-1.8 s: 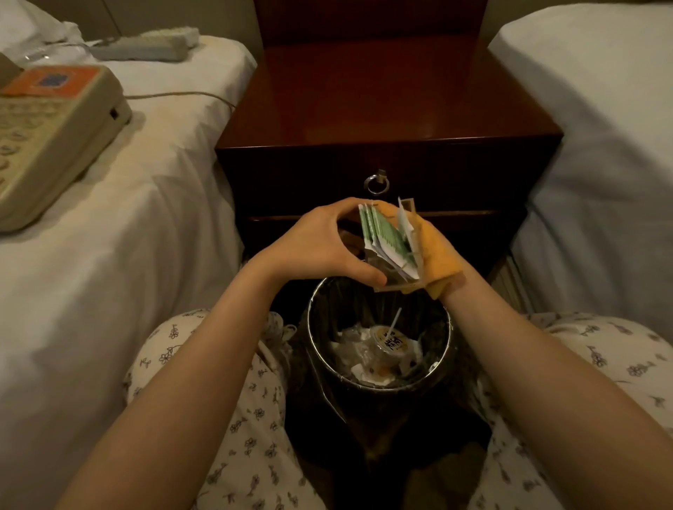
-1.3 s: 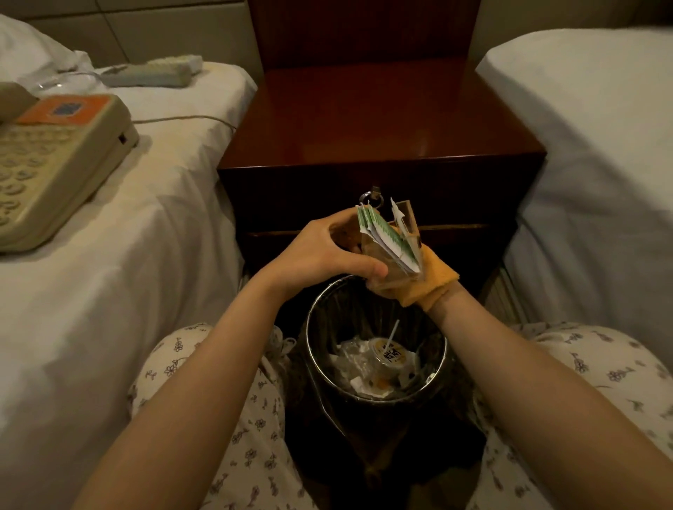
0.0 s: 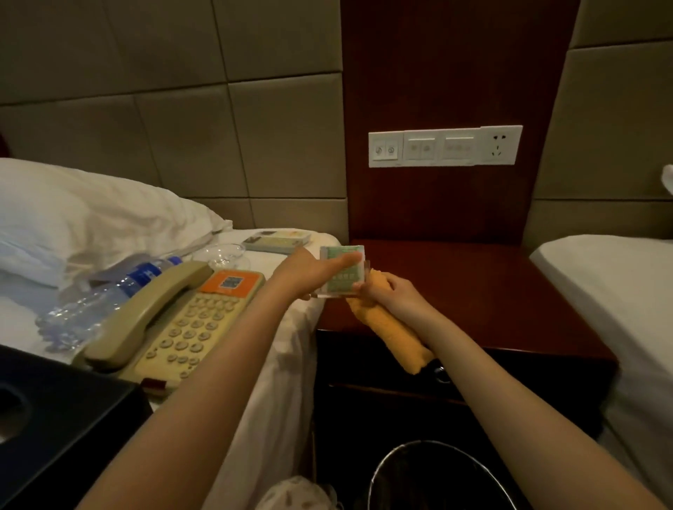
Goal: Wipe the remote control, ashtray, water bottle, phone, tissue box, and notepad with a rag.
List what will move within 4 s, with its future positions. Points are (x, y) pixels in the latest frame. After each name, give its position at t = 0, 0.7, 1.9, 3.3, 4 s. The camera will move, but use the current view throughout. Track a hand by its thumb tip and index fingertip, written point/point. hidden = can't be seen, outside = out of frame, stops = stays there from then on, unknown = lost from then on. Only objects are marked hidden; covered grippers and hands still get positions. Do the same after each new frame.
orange rag: (391, 326) (307, 283) (303, 272) (497, 456) (437, 425)
clear holder with green packets: (342, 271) (265, 242) (264, 251) stops
glass ashtray: (219, 256) (219, 256) (215, 211) (419, 390) (431, 467)
left hand: (361, 254)/(334, 262) (281, 241)/(262, 247) (224, 230)/(225, 219) (383, 370)/(419, 397) (417, 404)/(449, 426)
right hand: (351, 280)/(356, 278) (283, 254)/(283, 246) (282, 242)/(287, 237) (445, 397)/(441, 400) (426, 436)/(427, 413)

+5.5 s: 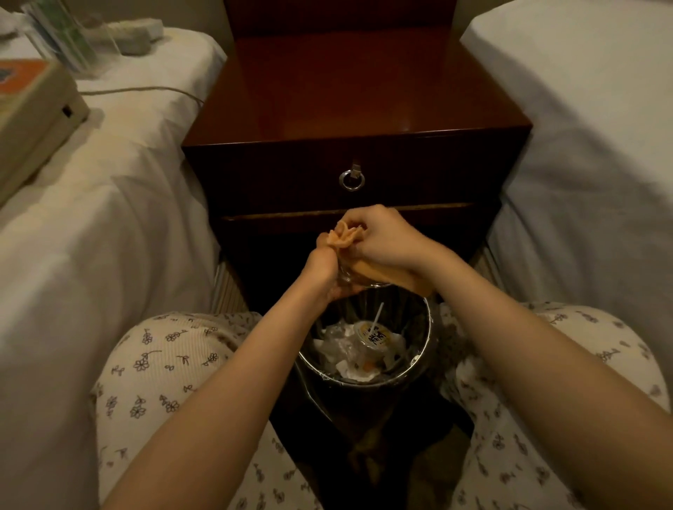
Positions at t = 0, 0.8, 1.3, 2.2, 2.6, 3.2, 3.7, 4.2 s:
orange rag: (368, 265) (390, 220) (395, 242) (392, 232) (400, 236) (417, 234) (378, 248) (371, 253)
glass ashtray: (349, 273) (356, 244) (349, 246) (345, 224) (350, 206) (367, 206) (359, 262) (359, 197)
left hand: (330, 230)/(358, 245) (317, 214)/(347, 240) (307, 209)/(346, 242) (313, 193)/(344, 219) (305, 162)/(332, 173) (330, 194)/(335, 201) (357, 231)/(361, 237) (339, 203)/(345, 210)
right hand: (343, 248)/(332, 239) (390, 185)/(390, 177) (352, 197)/(358, 214) (352, 195)/(369, 212) (363, 202)/(363, 223) (398, 195)/(381, 207) (354, 182)/(355, 176) (387, 222)/(362, 234)

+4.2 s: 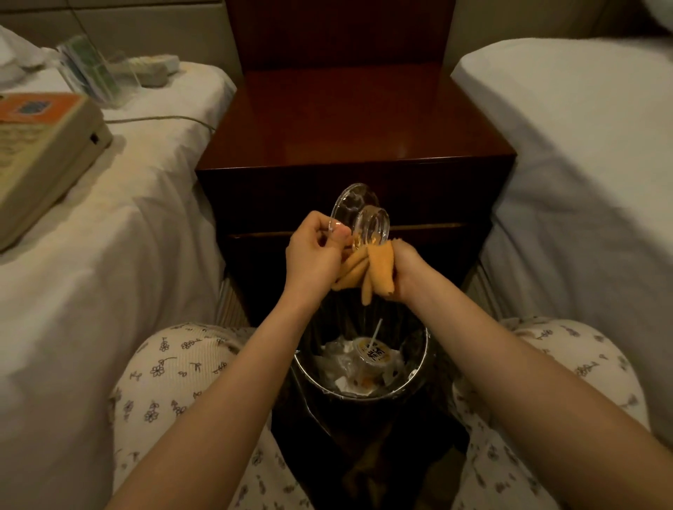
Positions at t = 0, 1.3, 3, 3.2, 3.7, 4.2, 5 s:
orange rag: (370, 269) (294, 136) (42, 88) (23, 79) (1, 39) (152, 15) (380, 232)
glass ashtray: (360, 218) (254, 95) (35, 85) stops
water bottle with blue label: hidden outside outside outside outside outside (339, 226)
left hand: (341, 223)/(347, 229) (217, 100)/(215, 89) outside outside outside outside (380, 204)/(348, 204)
right hand: (385, 240)/(362, 251) (262, 70)/(255, 108) (24, 51)/(14, 5) outside outside outside (408, 148)/(381, 161)

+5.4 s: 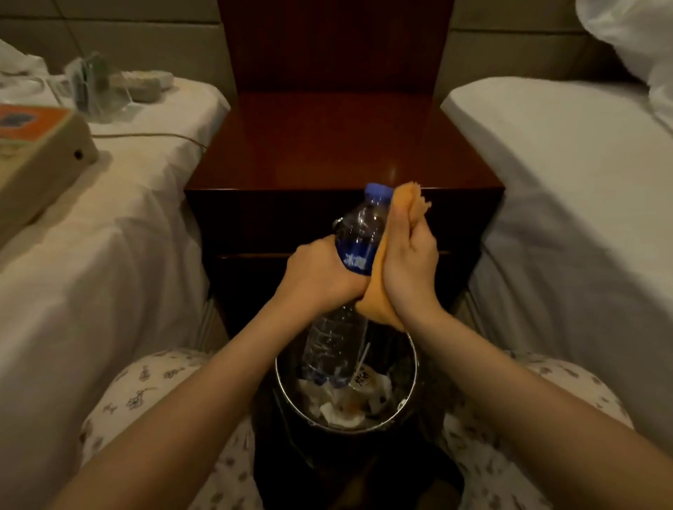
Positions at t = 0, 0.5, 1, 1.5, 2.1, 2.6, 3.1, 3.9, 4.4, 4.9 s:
orange rag: (379, 276) (432, 285) (373, 308) (345, 252) (377, 329) (401, 329) (388, 329) (381, 314) (360, 341) (349, 308)
water bottle with blue label: (347, 289) (367, 345) (345, 324) (339, 346) (340, 299) (356, 290) (345, 292) (330, 260) (318, 246) (292, 225)
left hand: (374, 265)/(354, 268) (396, 332)/(399, 317) (377, 285)/(362, 296) (389, 304)/(361, 304) (382, 265)/(350, 236) (375, 270)/(371, 246) (362, 260)/(360, 232) (354, 242)/(327, 210) (310, 195)/(304, 190) (316, 207)/(253, 176)
right hand: (400, 201)/(378, 211) (373, 217)/(353, 233) (386, 242)/(368, 249) (340, 253)/(335, 239) (367, 261)/(346, 262) (331, 245)/(333, 264) (335, 248)/(329, 264) (356, 246)/(338, 265) (338, 285)/(303, 298) (306, 274)/(295, 285)

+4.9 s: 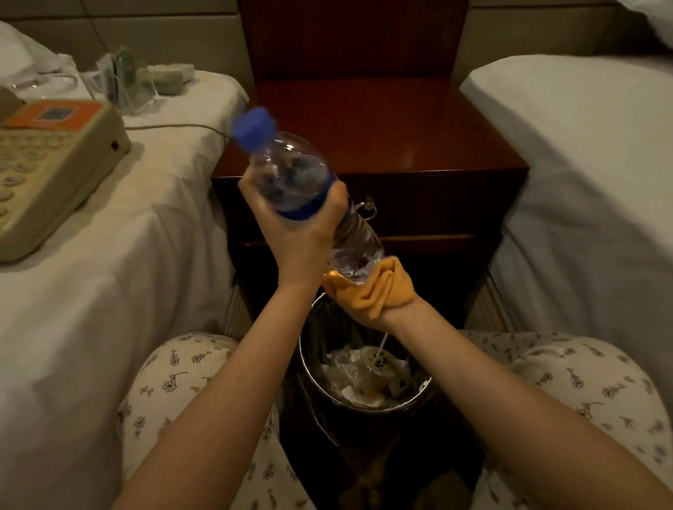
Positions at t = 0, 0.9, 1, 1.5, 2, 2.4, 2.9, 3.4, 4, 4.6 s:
orange rag: (373, 288) (388, 234) (399, 296) (412, 304) (390, 316) (408, 294) (382, 223) (205, 147) outside outside
water bottle with blue label: (321, 205) (346, 213) (359, 229) (362, 270) (358, 281) (369, 286) (332, 237) (144, 91) outside outside
left hand: (342, 189)/(281, 160) (375, 201)/(316, 176) (394, 212)/(340, 175) (367, 211)/(356, 223) (383, 288)/(340, 240) (399, 306)/(355, 255) (362, 249)/(322, 208) (186, 76)/(89, 29) outside outside
right hand: (332, 255)/(321, 266) (393, 220)/(374, 232) (388, 225)/(365, 241) (361, 266)/(364, 278) (370, 258)/(367, 261) (395, 231)/(384, 239) (380, 156)/(355, 168) (176, 68)/(167, 71) outside outside

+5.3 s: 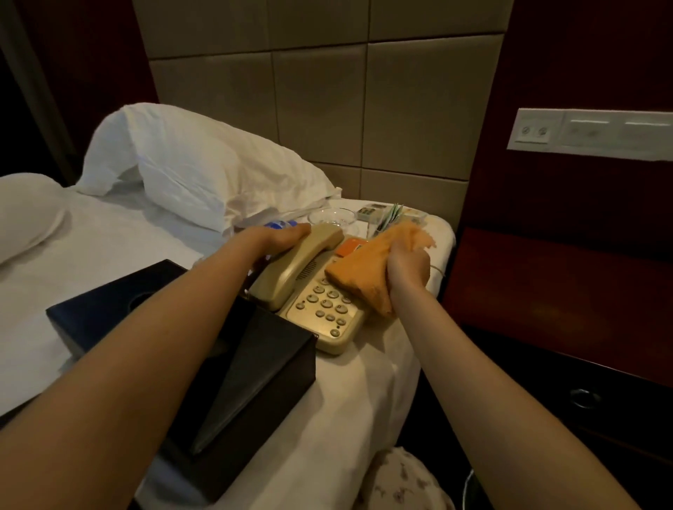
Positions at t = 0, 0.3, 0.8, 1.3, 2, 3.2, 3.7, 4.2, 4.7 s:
orange rag: (373, 265) (365, 270) (449, 278) (599, 315) (603, 320) (521, 386) (538, 337) (625, 369) (616, 321)
beige corded telephone: (316, 286) (320, 287) (390, 293) (547, 343) (563, 362) (568, 362) (564, 360) (555, 360) (552, 363)
left hand: (313, 226)/(278, 248) (320, 226)/(286, 245) (401, 223)/(358, 252) (489, 288)/(508, 319) (471, 314)/(462, 321) (481, 325)/(491, 340) (476, 316)/(487, 328) (481, 321)/(491, 328) (478, 320)/(484, 329)
right hand: (402, 238)/(403, 248) (385, 255)/(402, 265) (464, 266)/(482, 281) (608, 304)/(636, 320) (613, 308)/(630, 308) (533, 420)/(524, 368) (537, 358)/(540, 315) (621, 391)/(627, 358) (618, 349)/(628, 302)

